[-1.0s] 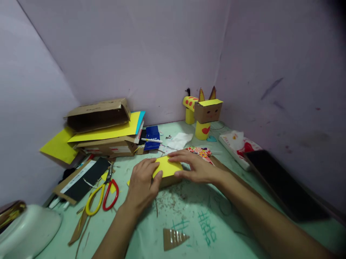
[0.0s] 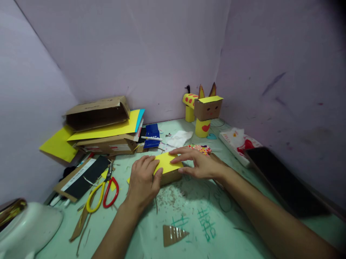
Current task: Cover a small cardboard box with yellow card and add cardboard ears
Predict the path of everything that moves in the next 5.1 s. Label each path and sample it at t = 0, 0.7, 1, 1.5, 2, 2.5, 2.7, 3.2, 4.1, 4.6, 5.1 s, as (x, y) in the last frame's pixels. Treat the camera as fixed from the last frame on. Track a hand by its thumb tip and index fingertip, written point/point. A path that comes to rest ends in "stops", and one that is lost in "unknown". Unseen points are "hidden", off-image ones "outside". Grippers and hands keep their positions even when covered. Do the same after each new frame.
rectangular piece of yellow card: (167, 163) (168, 162) (166, 163) (166, 162) (165, 162) (165, 163) (164, 163) (165, 163) (161, 156) (143, 149) (138, 148)
small brown cardboard box: (170, 176) (170, 176) (170, 176) (170, 176) (170, 176) (170, 176) (170, 176) (170, 176) (170, 176) (170, 176) (164, 161)
left hand: (160, 168)/(160, 162) (160, 170)/(161, 164) (156, 168)/(159, 164) (157, 168)/(157, 163) (157, 168)/(158, 164) (155, 168)/(157, 163) (156, 167)/(155, 164) (158, 168)/(156, 166) (152, 162)/(147, 161) (137, 159)/(132, 158) (132, 158)/(127, 158)
right hand: (178, 170)/(171, 165) (180, 163)/(175, 165) (178, 164)/(175, 164) (176, 167)/(176, 165) (177, 168)/(176, 165) (177, 163)/(174, 165) (177, 163)/(175, 164) (177, 164)/(175, 164) (181, 151)/(178, 148) (173, 181)/(170, 145) (177, 167)/(171, 143)

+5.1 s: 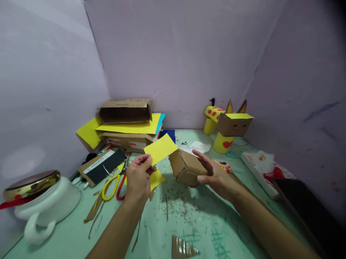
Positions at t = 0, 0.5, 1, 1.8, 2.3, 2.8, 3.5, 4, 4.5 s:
rectangular piece of yellow card: (161, 149) (171, 153) (173, 157) (181, 166) stops
small brown cardboard box: (187, 168) (184, 170) (185, 174) (181, 182) (186, 182) (185, 182) (184, 182) stops
left hand: (154, 157)/(148, 156) (161, 162)/(157, 158) (161, 165)/(159, 160) (169, 164)/(165, 159) (175, 167)/(170, 164) (177, 168)/(170, 164) (177, 168)/(166, 160) (176, 169)/(174, 169) (176, 169)/(174, 170)
right hand: (199, 177)/(191, 151) (195, 176)/(183, 162) (185, 181)/(185, 159) (187, 188)/(180, 159) (191, 187)/(183, 159) (189, 165)/(185, 162) (188, 167)/(186, 164) (187, 165)/(185, 167) (187, 166)/(184, 168)

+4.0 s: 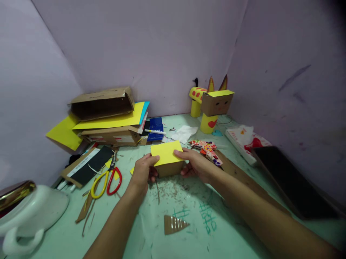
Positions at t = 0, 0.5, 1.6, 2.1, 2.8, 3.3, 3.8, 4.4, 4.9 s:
rectangular piece of yellow card: (167, 153) (168, 154) (167, 153) (157, 148) (147, 150) (161, 152) (160, 150) (174, 144) (168, 152)
small brown cardboard box: (169, 168) (170, 169) (169, 167) (164, 161) (160, 160) (163, 166) (161, 165) (172, 159) (170, 167)
left hand: (161, 157)/(161, 157) (161, 157)/(161, 158) (160, 157)/(160, 157) (151, 153)/(157, 155) (145, 159)/(151, 160) (154, 157)/(155, 152) (151, 151)/(155, 153) (149, 165)/(157, 151) (156, 155)/(154, 162)
right hand: (172, 151)/(171, 154) (173, 152)/(171, 155) (174, 150)/(170, 153) (171, 156)/(167, 151) (165, 177)/(164, 147) (179, 169)/(170, 151) (169, 152)/(174, 151) (180, 147)/(180, 146) (176, 151)/(183, 150)

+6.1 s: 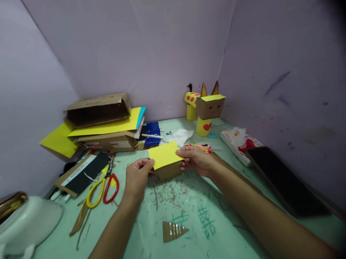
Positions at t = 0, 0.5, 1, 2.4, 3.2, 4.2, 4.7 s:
rectangular piece of yellow card: (165, 155) (166, 155) (166, 156) (164, 161) (185, 216) (184, 211) (183, 210)
left hand: (155, 160)/(153, 163) (156, 160)/(153, 159) (155, 162)/(157, 153) (151, 162)/(153, 153) (174, 236)/(174, 241) (170, 217)/(167, 231) (166, 217)/(166, 220)
right hand: (175, 153)/(181, 155) (175, 153)/(178, 151) (171, 150)/(172, 149) (172, 156)/(172, 151) (208, 227)/(203, 233) (200, 212)/(206, 221) outside/(178, 231)

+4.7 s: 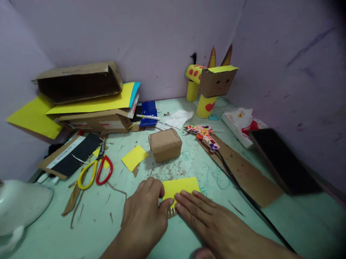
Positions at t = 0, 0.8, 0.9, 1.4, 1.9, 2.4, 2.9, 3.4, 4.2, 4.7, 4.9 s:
rectangular piece of yellow card: (180, 191) (180, 193) (180, 192) (175, 160) (163, 137) (165, 137) (164, 139) (162, 139) (161, 141) (159, 140) (155, 140)
left hand: (162, 197)/(162, 200) (171, 210)/(170, 214) (167, 207)/(169, 214) (152, 155)/(153, 164) (149, 124)/(142, 137) (149, 129)/(145, 137) (146, 133)/(148, 141) (145, 133)/(147, 140) (147, 132)/(146, 132) stops
right hand: (193, 257)/(175, 210) (198, 207)/(195, 210) (197, 207)/(195, 209) (179, 148)/(180, 152) (169, 122)/(174, 131) (170, 122)/(176, 132) (172, 125)/(176, 135) (169, 126)/(174, 133) (170, 126)/(168, 130) (160, 136)/(158, 133) (152, 145)/(150, 130)

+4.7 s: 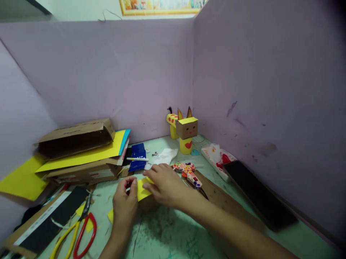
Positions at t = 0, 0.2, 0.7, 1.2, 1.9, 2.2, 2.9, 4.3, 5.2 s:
rectangular piece of yellow card: (145, 187) (142, 188) (142, 191) (145, 187) (154, 174) (156, 172) (159, 167) (142, 187) (139, 193)
scissors with red and yellow handles: (79, 230) (79, 230) (79, 230) (79, 230) (81, 233) (83, 231) (89, 227) (126, 228) (124, 229)
left hand: (136, 180)/(135, 180) (136, 180)/(135, 180) (124, 178)/(129, 182) (132, 184)/(130, 186) (75, 236)/(78, 221) (68, 251)/(78, 228) (101, 206)/(103, 198) (128, 220)/(134, 216) (128, 219)/(130, 222)
right hand: (145, 184)/(144, 180) (138, 196)/(137, 179) (139, 214)/(138, 180) (141, 201)/(143, 164) (153, 166)/(151, 165) (155, 165)/(155, 164) (156, 162)/(158, 159) (141, 181)/(142, 177) (137, 188)/(139, 188)

